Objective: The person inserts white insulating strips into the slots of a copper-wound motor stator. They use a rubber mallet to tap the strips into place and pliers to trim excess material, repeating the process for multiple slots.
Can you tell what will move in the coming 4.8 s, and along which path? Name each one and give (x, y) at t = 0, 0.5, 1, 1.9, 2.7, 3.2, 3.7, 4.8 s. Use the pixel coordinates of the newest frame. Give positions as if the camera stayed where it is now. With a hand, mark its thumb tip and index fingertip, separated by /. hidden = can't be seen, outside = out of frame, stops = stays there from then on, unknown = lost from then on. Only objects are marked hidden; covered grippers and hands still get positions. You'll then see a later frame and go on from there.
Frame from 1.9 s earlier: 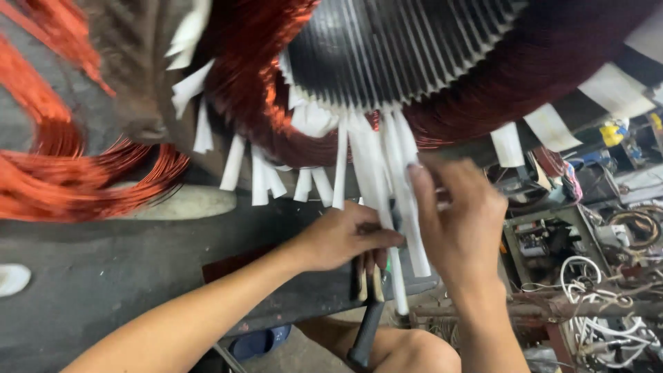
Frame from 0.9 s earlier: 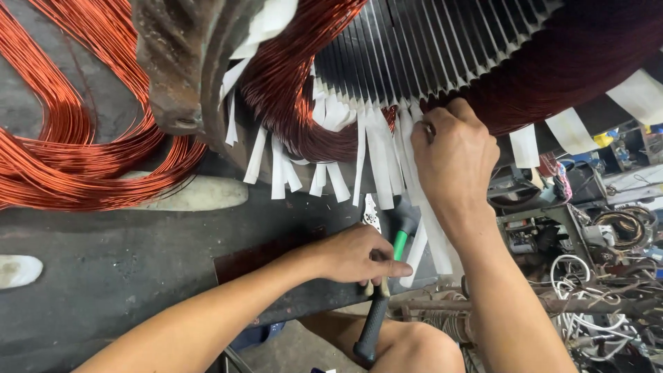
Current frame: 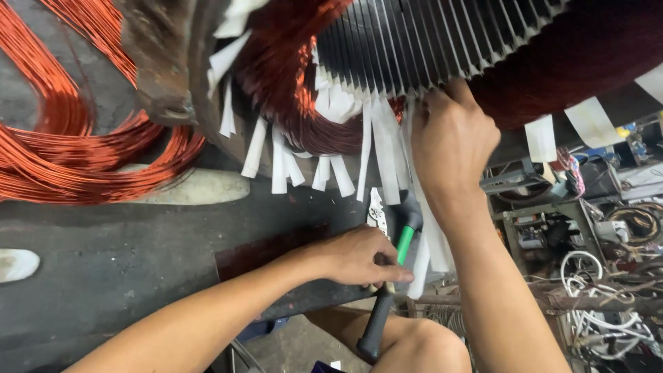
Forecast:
long white insulating strip: (425, 228) (437, 186) (418, 152) (413, 161) (416, 148) (415, 151) (415, 140) (472, 163)
left hand: (411, 278)/(391, 281) (410, 280)/(389, 285) (401, 280)/(389, 284) (398, 285)/(390, 288) (398, 285)/(387, 290) (397, 284)/(387, 291) (397, 288)/(384, 290) (379, 274)/(373, 272)
right hand: (424, 108)/(429, 105) (442, 148)/(444, 130) (428, 129)/(430, 116) (420, 107)/(428, 114) (426, 124)/(431, 127) (429, 107)/(435, 112) (424, 119)/(433, 103) (465, 184)/(443, 201)

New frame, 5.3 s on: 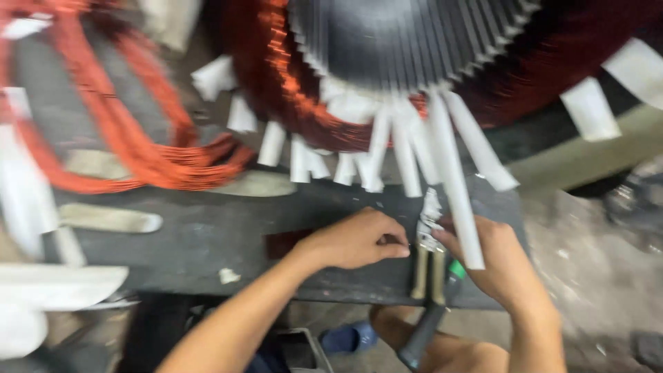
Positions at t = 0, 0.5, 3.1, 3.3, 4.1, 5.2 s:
metal pliers with beige handles: (429, 240) (428, 238) (422, 239) (422, 231) (511, 183) (453, 129)
long white insulating strip: (466, 150) (466, 150) (466, 150) (466, 150) (466, 150) (447, 146)
long white insulating strip: hidden hidden hidden (116, 149) (183, 198) (183, 198)
left hand: (408, 252)/(404, 252) (135, 151)/(146, 129) unknown
right hand: (436, 235)/(442, 232) (417, 272)/(413, 252) (442, 247)/(444, 241) (406, 239)/(436, 211) (503, 233)/(493, 162) (455, 154)/(477, 118)

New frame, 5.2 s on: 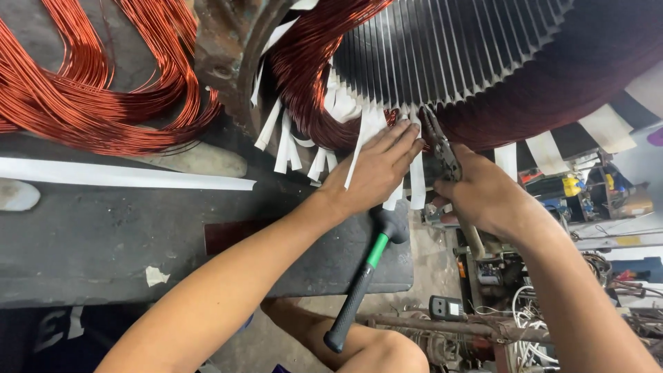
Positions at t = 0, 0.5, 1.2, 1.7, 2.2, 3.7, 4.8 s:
metal pliers with beige handles: (448, 166) (444, 165) (448, 242) (394, 255) (368, 224) stops
long white insulating strip: (416, 171) (416, 175) (431, 157) stops
long white insulating strip: (119, 174) (119, 174) (119, 174) (119, 174) outside (422, 204) (453, 214)
left hand: (409, 168)/(425, 141) (411, 168)/(423, 142) (400, 165)/(419, 143) (398, 170)/(414, 152) (68, 191)/(76, 151) (453, 166)/(467, 172) (452, 168)/(441, 181)
right hand: (431, 182)/(441, 153) (429, 181)/(443, 147) (433, 266)/(449, 224) (382, 246)/(395, 223) (453, 145)/(456, 145) (429, 271)/(429, 262) (441, 189)/(447, 187)

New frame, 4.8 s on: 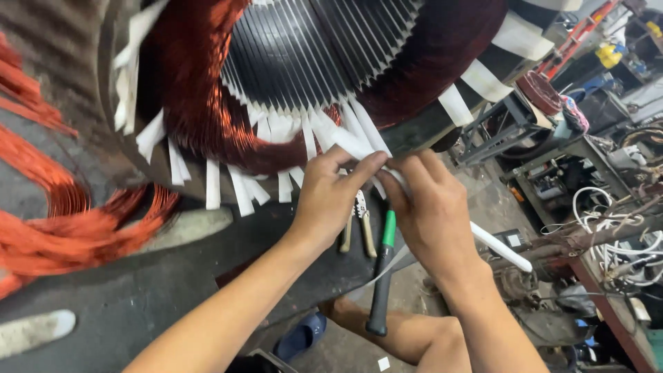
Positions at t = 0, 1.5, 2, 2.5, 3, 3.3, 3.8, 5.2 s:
long white insulating strip: (414, 186) (448, 182) (441, 182) (439, 181) (427, 180) (427, 185) (441, 202) (422, 191)
left hand: (383, 153)/(384, 165) (366, 144)/(364, 110) (364, 136)/(364, 107) (363, 132)/(361, 106) (357, 130)/(354, 104) (353, 117)/(350, 96) (362, 125)/(352, 95) (353, 118)/(354, 97)
right hand: (383, 175)/(390, 170) (377, 124)/(377, 112) (375, 123)/(374, 108) (370, 124)/(369, 102) (365, 119)/(360, 98) (362, 122)/(365, 91) (374, 127)/(377, 114) (359, 122)/(364, 104)

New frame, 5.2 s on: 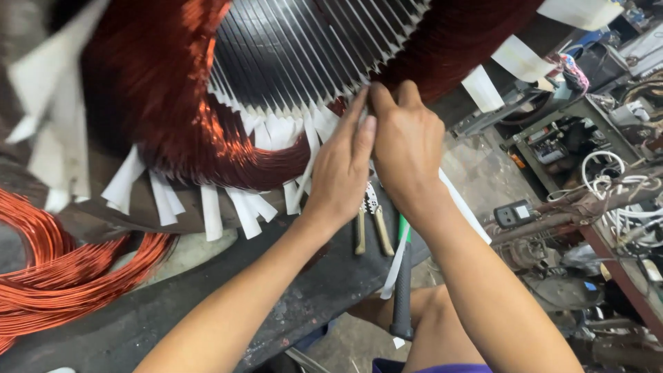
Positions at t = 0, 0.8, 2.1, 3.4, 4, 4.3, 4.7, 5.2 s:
long white insulating strip: (448, 184) (453, 197) (384, 135) (372, 117) (367, 121) (372, 122) (375, 120) (369, 114)
left hand: (372, 114)/(365, 85) (371, 117)/(367, 87) (374, 146)/(376, 117) (374, 152)/(387, 144) (373, 157)/(385, 151) (380, 164)/(390, 158) (415, 222)/(422, 225) (397, 270)/(408, 272)
right hand: (371, 112)/(374, 90) (382, 115)/(385, 97) (385, 101)/(389, 72) (373, 100)/(378, 92) (372, 105)/(376, 90) (379, 104)/(379, 97) (382, 117)/(385, 109) (374, 109)/(383, 107)

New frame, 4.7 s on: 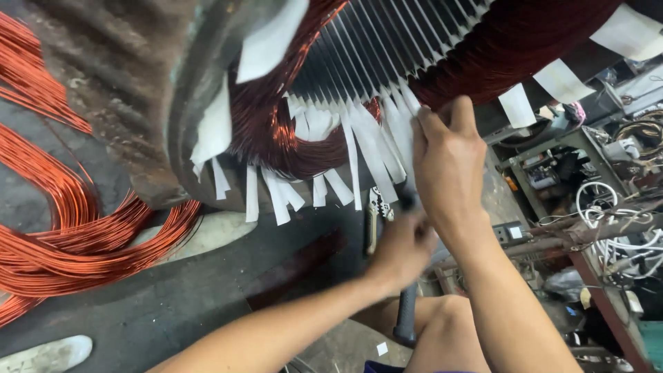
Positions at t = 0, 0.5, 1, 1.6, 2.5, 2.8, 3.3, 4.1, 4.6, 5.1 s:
long white insulating strip: (409, 124) (406, 118) (406, 118) (404, 116) (397, 118) (407, 115) (406, 116) (399, 117) (415, 123) (426, 126)
left hand: (433, 229)/(438, 232) (406, 274)/(416, 278) stops
right hand: (417, 122)/(421, 115) (412, 113)/(421, 113) (411, 109)/(418, 114) (411, 102)/(417, 112) (405, 97)/(409, 96) (411, 113)/(420, 109) (415, 102)/(416, 109) (405, 91)/(413, 105) (412, 120)/(420, 105) (447, 138)/(447, 128)

